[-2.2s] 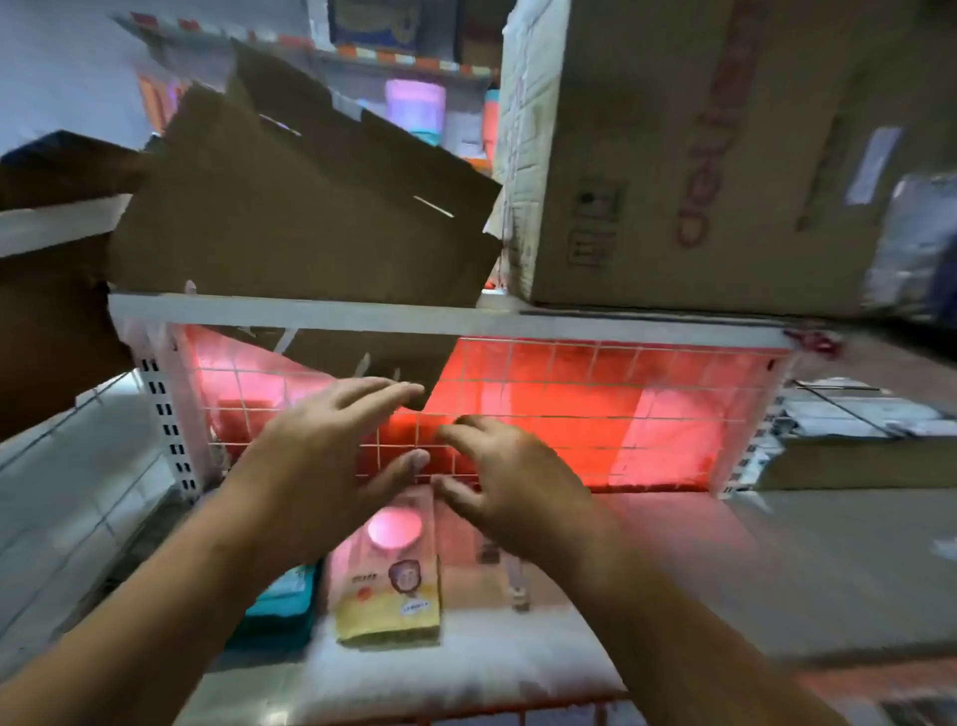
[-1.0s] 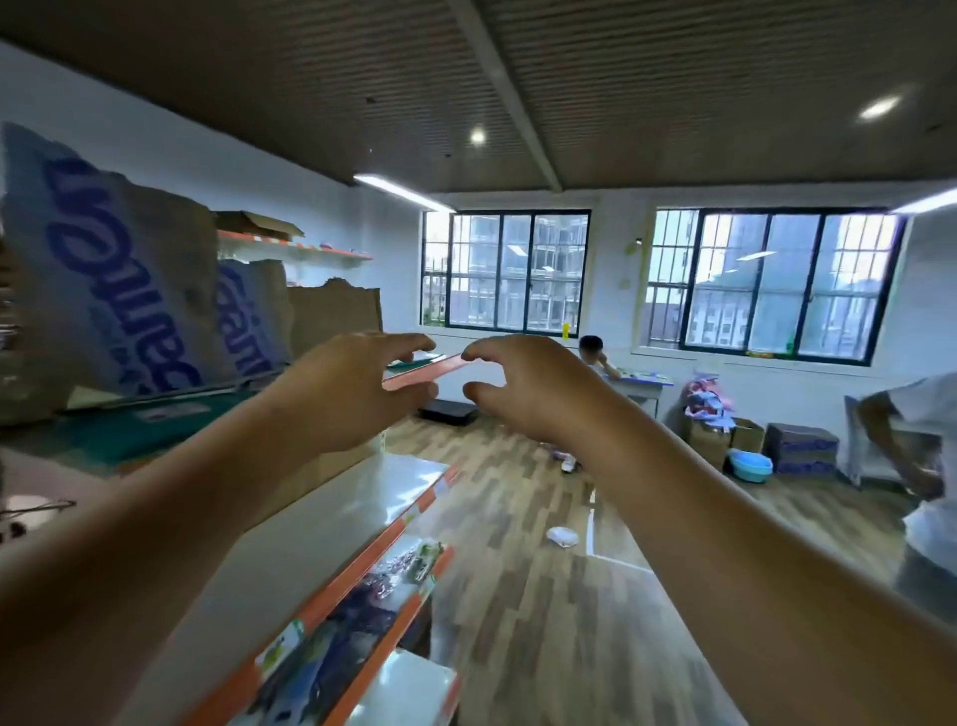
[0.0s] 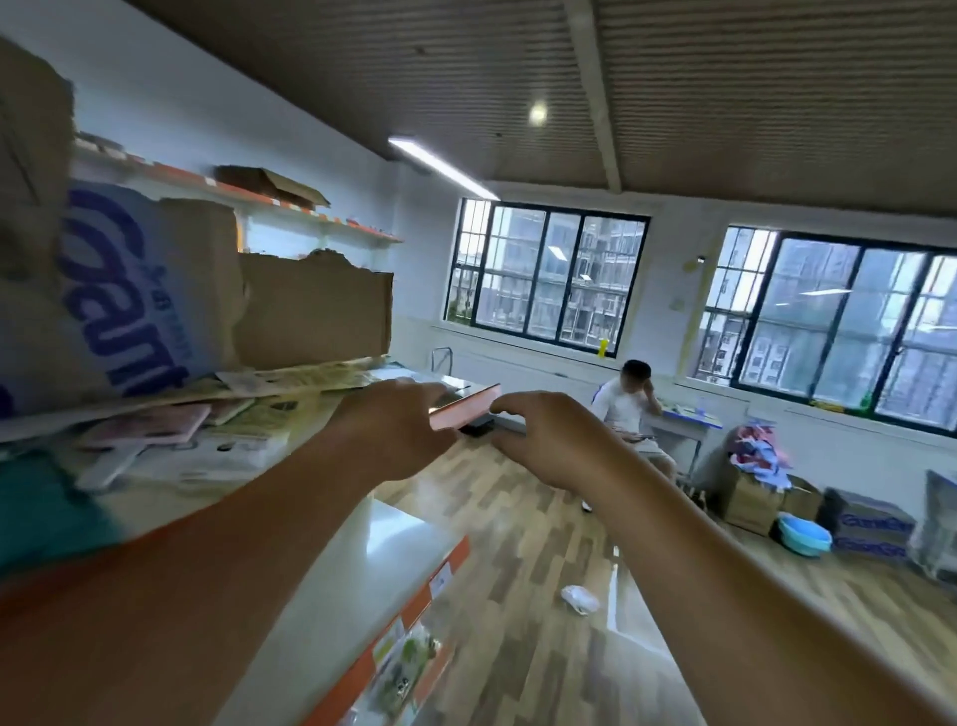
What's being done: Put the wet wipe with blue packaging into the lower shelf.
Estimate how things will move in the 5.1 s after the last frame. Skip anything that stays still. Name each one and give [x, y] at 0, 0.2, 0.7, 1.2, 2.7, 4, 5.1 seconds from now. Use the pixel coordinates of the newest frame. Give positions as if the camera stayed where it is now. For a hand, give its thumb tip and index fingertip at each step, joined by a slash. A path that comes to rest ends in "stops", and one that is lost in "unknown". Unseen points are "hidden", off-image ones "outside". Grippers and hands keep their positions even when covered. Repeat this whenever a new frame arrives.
blue wet wipe pack with cartoon figure: [426, 382] [426, 382] [422, 382] [418, 374] [325, 375] hidden hidden
left hand: [470, 420]/[451, 411] [463, 409]/[441, 389] [420, 397]/[414, 379] [433, 370]/[431, 374] [318, 386]/[340, 341] unknown
right hand: [496, 433]/[489, 410] [481, 415]/[473, 407] [459, 384]/[451, 366] [443, 382]/[432, 376] [382, 386]/[356, 359] unknown

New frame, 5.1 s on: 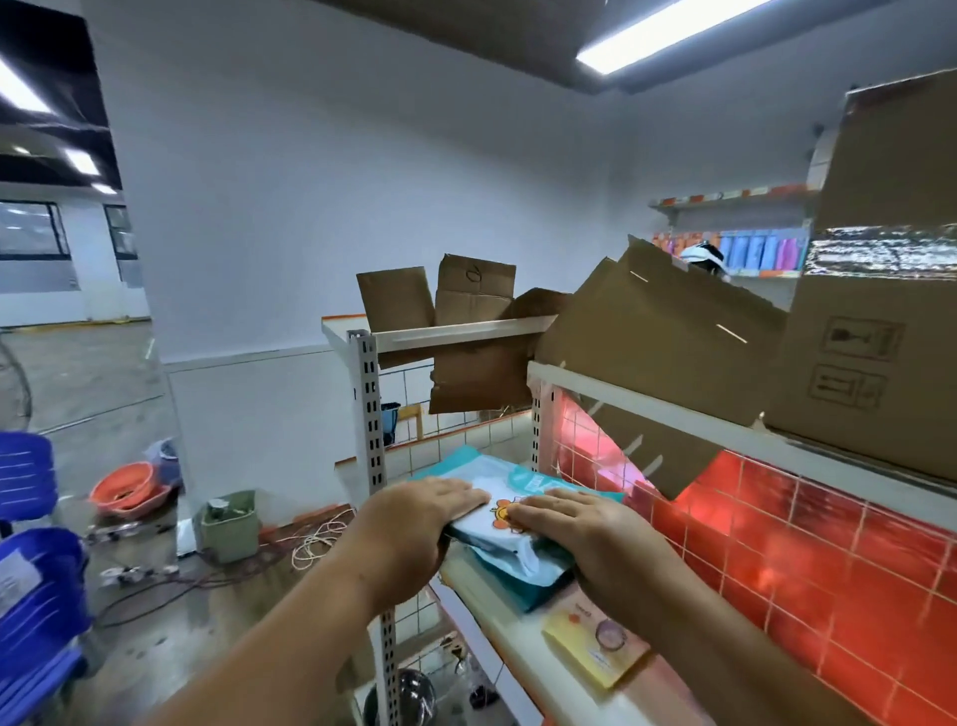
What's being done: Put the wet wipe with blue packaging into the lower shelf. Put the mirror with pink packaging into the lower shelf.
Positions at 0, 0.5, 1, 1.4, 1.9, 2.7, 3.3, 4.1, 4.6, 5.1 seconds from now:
blue wet wipe pack with cartoon figure: [501, 516] [479, 514] [521, 515] [537, 516] [530, 513] [527, 510] [534, 511] [475, 468] hidden hidden
left hand: [452, 515]/[490, 472] [446, 500]/[485, 481] [505, 501]/[526, 483] [516, 507]/[527, 491] [522, 517]/[537, 508] [524, 518]/[533, 510] [531, 553]/[531, 544] [562, 515]/[580, 511] unknown
right hand: [559, 543]/[508, 503] [515, 564]/[483, 518] [512, 563]/[502, 533] [513, 538]/[515, 500] [508, 538]/[518, 518] [519, 539]/[557, 532] [521, 549]/[546, 537] [563, 534]/[574, 537] unknown

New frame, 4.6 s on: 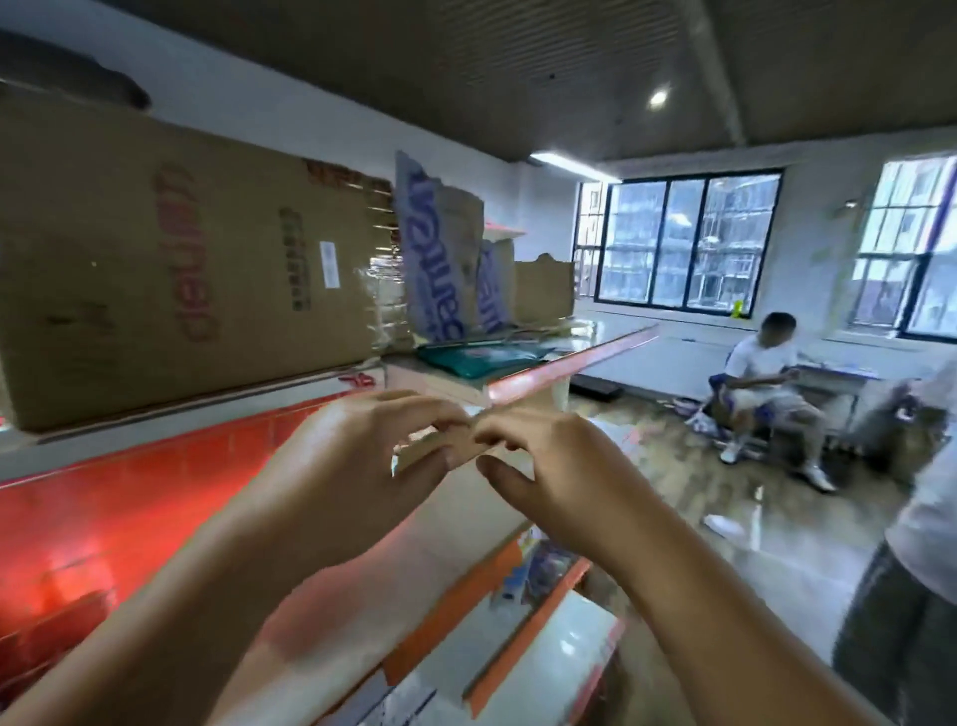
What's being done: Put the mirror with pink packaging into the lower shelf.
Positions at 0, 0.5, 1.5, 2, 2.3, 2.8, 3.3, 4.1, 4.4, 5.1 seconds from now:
mirror in pink and yellow packaging: hidden hidden [549, 329] [549, 329] [546, 326] [544, 323] [562, 310] [547, 318] [533, 322] [454, 376]
left hand: [455, 447]/[466, 422] [649, 375]/[643, 356] [575, 321]/[572, 313] [575, 318]/[567, 310] [564, 323]/[559, 313] [564, 316]/[562, 300] [574, 317]/[575, 297] [578, 309]/[569, 305] [569, 311]/[557, 307] [521, 366]/[506, 361]
right hand: [486, 461]/[469, 444] [687, 382]/[670, 350] [589, 325]/[582, 315] [590, 326]/[582, 316] [579, 327]/[570, 321] [574, 311]/[571, 314] [581, 294]/[580, 297] [591, 316]/[576, 308] [583, 317]/[571, 311] [512, 372]/[505, 349]

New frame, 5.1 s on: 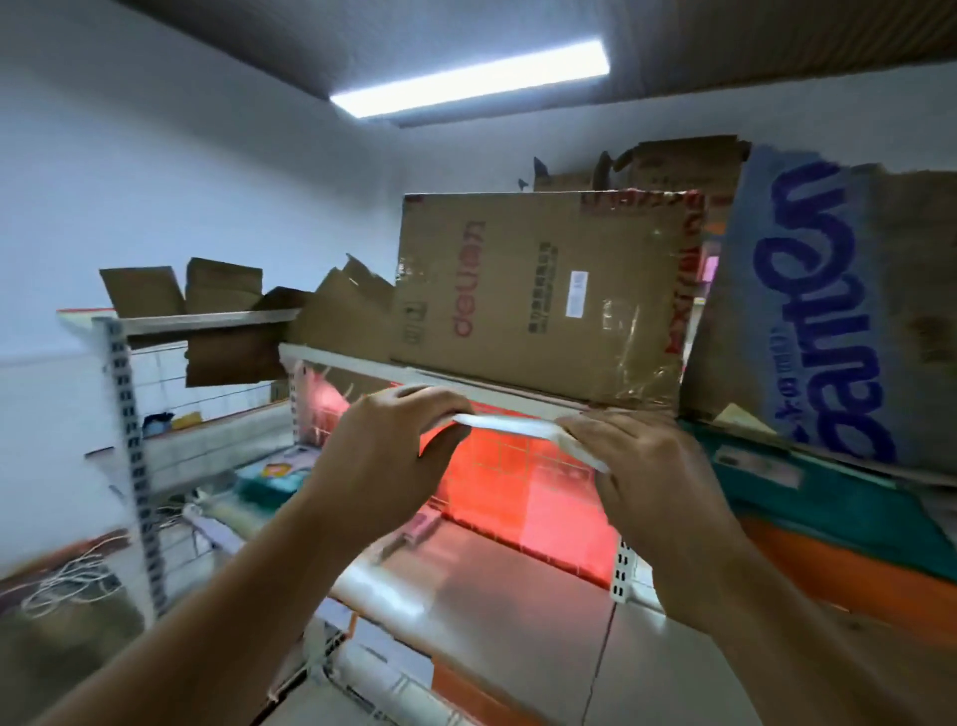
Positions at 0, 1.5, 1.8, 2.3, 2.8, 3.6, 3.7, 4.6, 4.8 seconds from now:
mirror in pink and yellow packaging: [516, 428] [360, 463] [346, 473] [330, 493] [340, 503] [340, 505] [340, 506] [334, 499] [313, 483]
left hand: [463, 426]/[468, 414] [323, 453]/[342, 445] [320, 458]/[339, 451] [341, 475]/[351, 471] [351, 481]/[369, 479] [348, 508]/[366, 491] [346, 510]/[364, 492] [339, 501]/[362, 487] [342, 467]/[359, 460]
right hand: [603, 472]/[565, 422] [378, 480]/[374, 458] [368, 488]/[353, 466] [309, 506]/[308, 493] [311, 515]/[315, 519] [343, 498]/[367, 486] [340, 499]/[364, 487] [337, 507]/[362, 491] [337, 479]/[354, 471]

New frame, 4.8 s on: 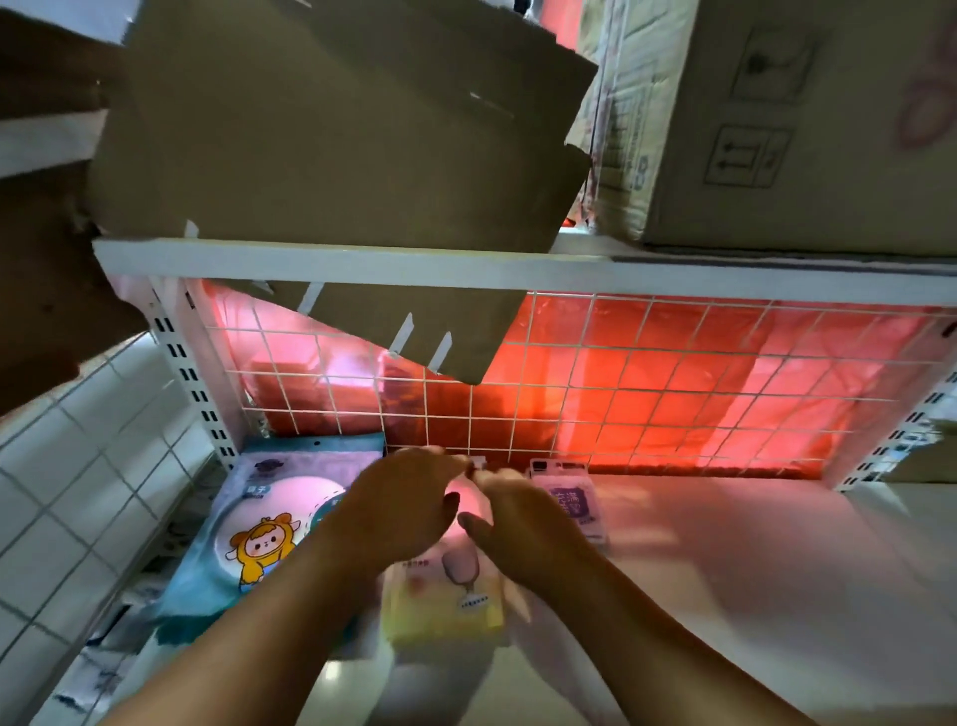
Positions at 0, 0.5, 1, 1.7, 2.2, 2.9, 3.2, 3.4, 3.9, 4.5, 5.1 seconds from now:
left hand: [462, 493]/[474, 462] [709, 420]/[714, 354] unknown
right hand: [457, 518]/[463, 481] [701, 413]/[710, 350] unknown

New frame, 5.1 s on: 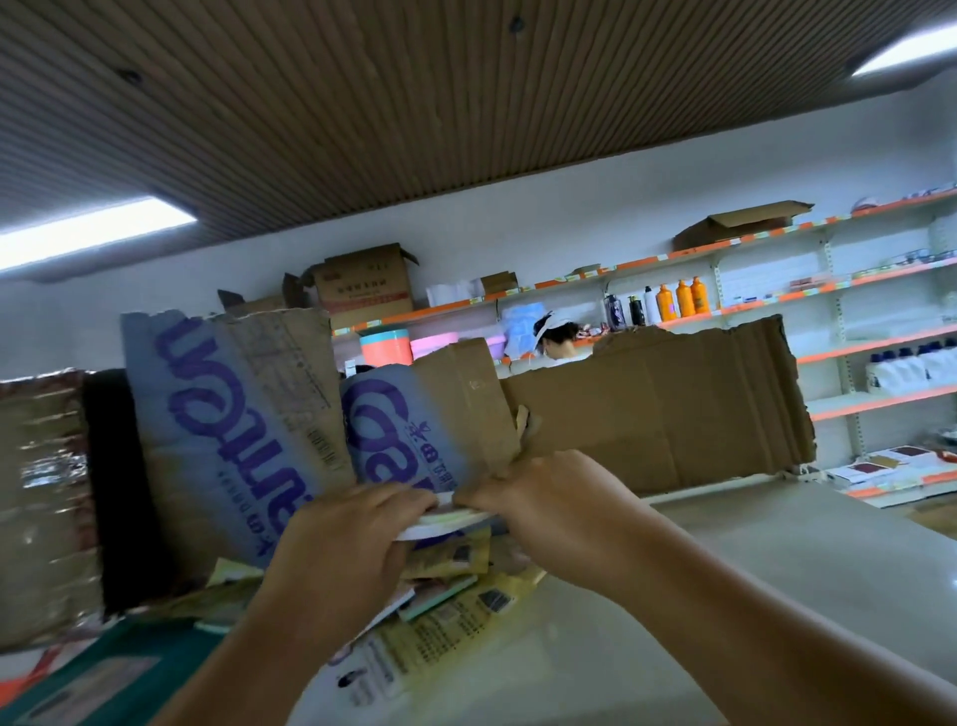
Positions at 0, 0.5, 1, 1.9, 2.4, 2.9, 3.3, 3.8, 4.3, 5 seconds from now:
mirror in pink and yellow packaging: [452, 521] [202, 603] outside outside outside outside outside outside outside outside
left hand: [407, 552]/[435, 508] [114, 660]/[176, 608] outside outside outside outside outside outside outside outside
right hand: [510, 534]/[452, 501] [311, 651]/[225, 604] outside outside unknown

